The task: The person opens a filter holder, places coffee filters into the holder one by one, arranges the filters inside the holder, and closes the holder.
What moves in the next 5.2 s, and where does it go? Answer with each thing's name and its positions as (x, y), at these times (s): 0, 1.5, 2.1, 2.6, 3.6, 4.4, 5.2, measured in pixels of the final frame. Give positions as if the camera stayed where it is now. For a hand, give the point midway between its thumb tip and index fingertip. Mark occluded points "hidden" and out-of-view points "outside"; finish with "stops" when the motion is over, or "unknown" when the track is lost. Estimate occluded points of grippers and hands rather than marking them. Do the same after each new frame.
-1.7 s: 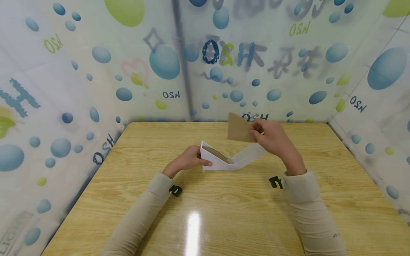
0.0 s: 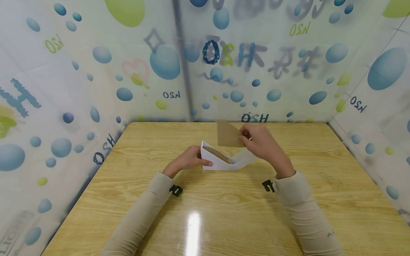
brown paper coffee filter: (228, 134) (216, 142) (214, 144) (213, 145) (213, 147) stops
right hand: (236, 137) (223, 145) (221, 146) (220, 147) (220, 149) stops

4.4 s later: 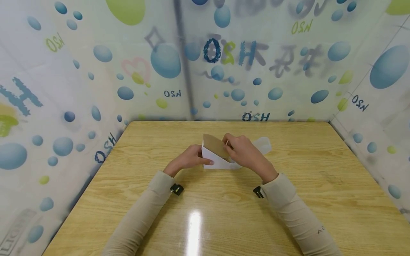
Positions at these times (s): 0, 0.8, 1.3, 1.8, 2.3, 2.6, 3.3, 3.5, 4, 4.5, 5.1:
right hand: (219, 146) (219, 149) (219, 150) (218, 150) (218, 153) (218, 152) (217, 153) (217, 154) (216, 155) (217, 155) (219, 154)

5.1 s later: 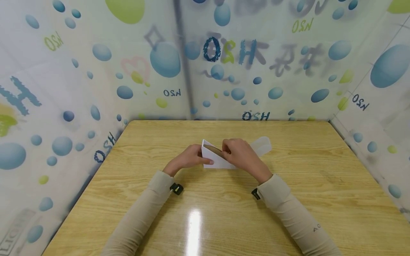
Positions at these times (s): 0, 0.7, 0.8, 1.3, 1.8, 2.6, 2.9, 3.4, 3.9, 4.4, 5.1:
right hand: (219, 153) (226, 147) (228, 145) (241, 138) (250, 138) (263, 136) (264, 140) (264, 147) (263, 147) (262, 146) (259, 144)

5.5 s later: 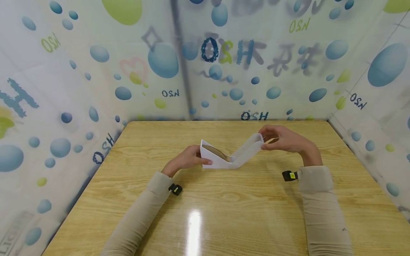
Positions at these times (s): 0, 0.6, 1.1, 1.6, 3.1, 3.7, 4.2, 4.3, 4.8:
right hand: (256, 143) (253, 142) (251, 141) (248, 141) (242, 140) (241, 140) stops

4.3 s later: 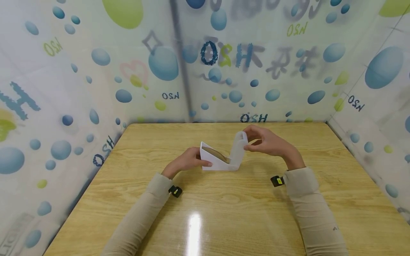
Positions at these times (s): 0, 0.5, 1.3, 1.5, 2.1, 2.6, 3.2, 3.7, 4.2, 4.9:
right hand: (239, 142) (238, 142) (237, 143) (237, 143) (236, 143) (235, 143) (233, 144) (232, 145) stops

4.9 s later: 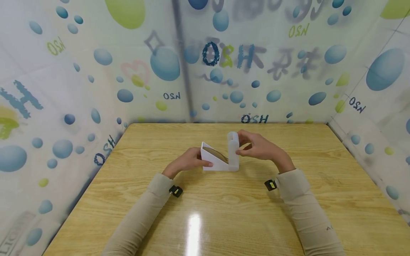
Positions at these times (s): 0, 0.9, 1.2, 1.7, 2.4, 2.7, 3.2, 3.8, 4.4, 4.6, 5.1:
right hand: (231, 147) (228, 148) (228, 149) (227, 151) (226, 151) (226, 152) (225, 152) stops

